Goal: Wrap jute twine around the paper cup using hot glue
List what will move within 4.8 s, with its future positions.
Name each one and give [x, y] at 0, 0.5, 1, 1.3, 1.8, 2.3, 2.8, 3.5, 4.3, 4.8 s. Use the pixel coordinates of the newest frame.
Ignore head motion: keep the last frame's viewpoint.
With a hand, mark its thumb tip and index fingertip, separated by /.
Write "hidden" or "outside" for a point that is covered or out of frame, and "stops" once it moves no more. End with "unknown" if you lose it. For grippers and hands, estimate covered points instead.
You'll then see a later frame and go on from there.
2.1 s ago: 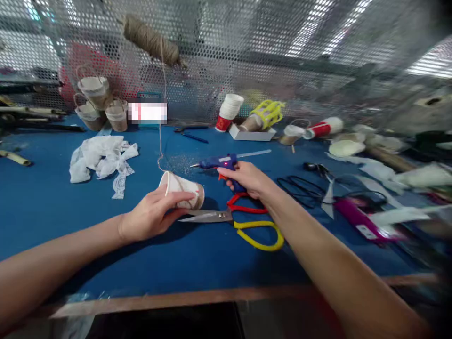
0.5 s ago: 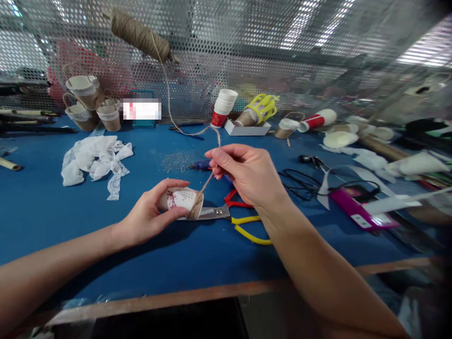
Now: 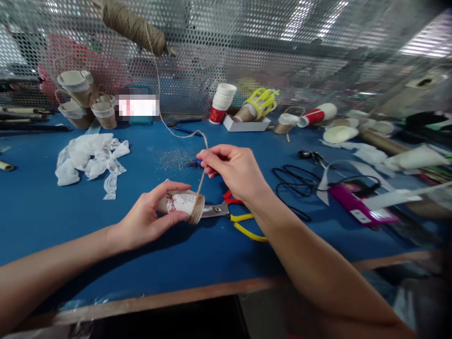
white paper cup: [182, 204] [184, 203] [180, 200] [175, 196] [173, 187] [169, 182] [170, 181] [175, 174] [175, 188] [177, 198]
jute twine strand: [201, 136] [194, 141] [186, 147] [178, 149] [165, 144] [165, 144] [165, 143] [163, 139] [163, 143] [154, 149]
left hand: [185, 212]/[189, 189] [184, 216]/[189, 190] [183, 212]/[185, 186] [182, 197]/[180, 178] [175, 189]/[175, 172] [172, 183]/[173, 170] [173, 186]/[175, 172] [161, 172]/[165, 154] [177, 194]/[187, 185] [181, 203]/[189, 182]
right hand: [197, 153]/[200, 161] [194, 160]/[195, 168] [189, 169]/[193, 178] [187, 173]/[190, 181] [196, 161]/[197, 171] [184, 188]/[184, 189] [185, 189]/[188, 189] [191, 180]/[197, 185] [197, 173]/[177, 175] [194, 174]/[178, 165]

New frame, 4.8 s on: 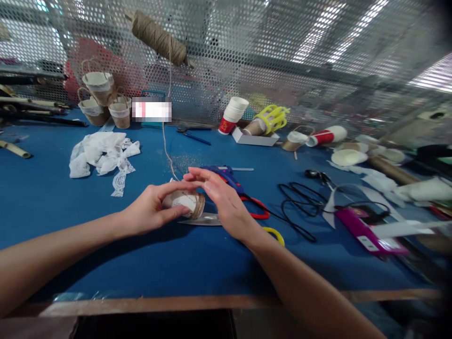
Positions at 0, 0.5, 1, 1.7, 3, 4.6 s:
white paper cup: [184, 202] [180, 192] stops
blue hot glue gun: [223, 173] [223, 173] [223, 170] [241, 173] [230, 196] [229, 196]
jute twine strand: [167, 153] [170, 145] [161, 145] [165, 149] stops
left hand: [188, 208]/[197, 188] [183, 196]/[186, 184] [176, 184]/[182, 184] stops
right hand: [205, 181]/[188, 170] [224, 161]/[214, 154] [228, 180]/[228, 174] [228, 191]/[228, 199] [227, 202]/[224, 209] [227, 205]/[224, 212]

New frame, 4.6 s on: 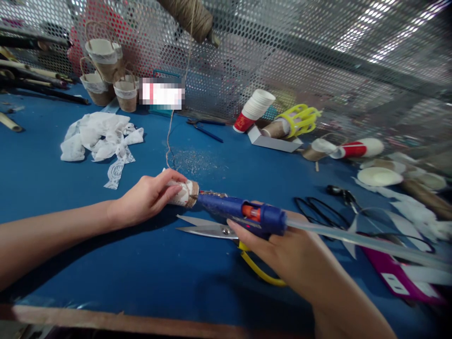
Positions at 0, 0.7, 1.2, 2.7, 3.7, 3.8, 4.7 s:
blue hot glue gun: [244, 212] [243, 208] [243, 210] hidden [245, 196] [245, 196] hidden
right hand: [237, 219]/[231, 225] [244, 213]/[229, 219] [239, 213]/[233, 221] unknown

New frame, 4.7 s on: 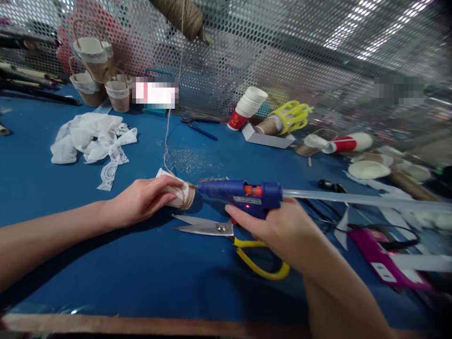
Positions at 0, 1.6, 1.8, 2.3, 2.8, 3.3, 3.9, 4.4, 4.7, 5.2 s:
white paper cup: [177, 191] [176, 192] [176, 192] [176, 191] [174, 190] [174, 191] [182, 207] [185, 219] stops
blue hot glue gun: hidden [241, 202] [240, 204] [238, 209] [246, 168] [225, 168] [229, 169] [234, 170] [239, 172] [239, 172]
jute twine strand: [166, 143] [166, 144] [165, 144] [165, 144] [165, 137] [161, 129] [219, 137] [222, 142] [218, 145] [208, 150]
left hand: [171, 193]/[181, 187] [172, 193]/[181, 187] [172, 193]/[181, 186] [171, 191]/[180, 184] [171, 188]/[178, 182] [175, 207]/[186, 199] [176, 206]/[188, 195] [180, 213]/[191, 203] [176, 222]/[193, 211] [174, 233]/[193, 224]

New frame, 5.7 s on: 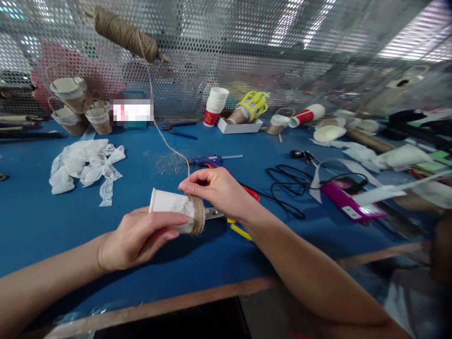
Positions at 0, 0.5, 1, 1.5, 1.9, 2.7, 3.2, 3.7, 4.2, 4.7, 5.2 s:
white paper cup: [177, 211] [178, 207] [172, 192] [172, 194] [172, 194] [172, 195] [172, 195] [168, 195] [168, 190] [176, 194] [180, 201]
jute twine strand: [177, 153] [169, 154] [162, 151] [160, 150] [161, 152] [163, 155] [162, 153] [157, 150] [155, 146] [162, 146] [158, 151]
left hand: [174, 228]/[189, 223] [172, 227]/[190, 223] [168, 212]/[188, 205] [171, 191]/[176, 181] [172, 197]/[179, 183] [174, 202]/[181, 185] [173, 197]/[177, 181] [168, 181]/[170, 175] [168, 182]/[172, 173] [174, 198]/[181, 180] [178, 203]/[187, 191]
right hand: [178, 189]/[181, 190] [179, 181]/[183, 185] [191, 182]/[196, 179] [188, 189]/[193, 186] [186, 198]/[190, 190] [188, 199]/[193, 192] [190, 193]/[192, 186] [183, 196]/[189, 193] [182, 197]/[188, 194] [196, 176]/[182, 172] [200, 171]/[175, 179]

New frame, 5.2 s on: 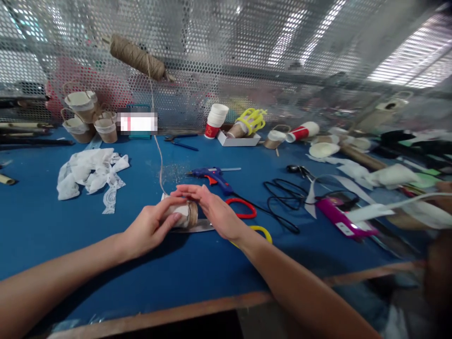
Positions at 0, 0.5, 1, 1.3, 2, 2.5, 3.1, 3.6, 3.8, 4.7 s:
white paper cup: [179, 212] [170, 200] [168, 199] [167, 202] stops
blue hot glue gun: [210, 175] [210, 175] [210, 172] [210, 174] [219, 189] [212, 198] [210, 204] [209, 207] stops
jute twine strand: [161, 163] [153, 161] [154, 157] [150, 161] [151, 159] [150, 160] stops
left hand: [178, 213]/[186, 202] [168, 200]/[173, 191] [168, 196]/[172, 188] [165, 197]/[169, 194] [167, 194]/[163, 196] [166, 195]/[162, 196] [168, 195]/[165, 196] [167, 195]/[165, 196] [167, 196]/[165, 196] [168, 199]/[167, 199]
right hand: [200, 184]/[176, 190] [209, 171]/[206, 173] [214, 178]/[215, 170] [206, 190]/[209, 190] [207, 202]/[217, 210] [204, 210]/[210, 214] [207, 212]/[204, 218] [206, 214]/[206, 220] [208, 215]/[208, 220] [209, 212]/[210, 223]

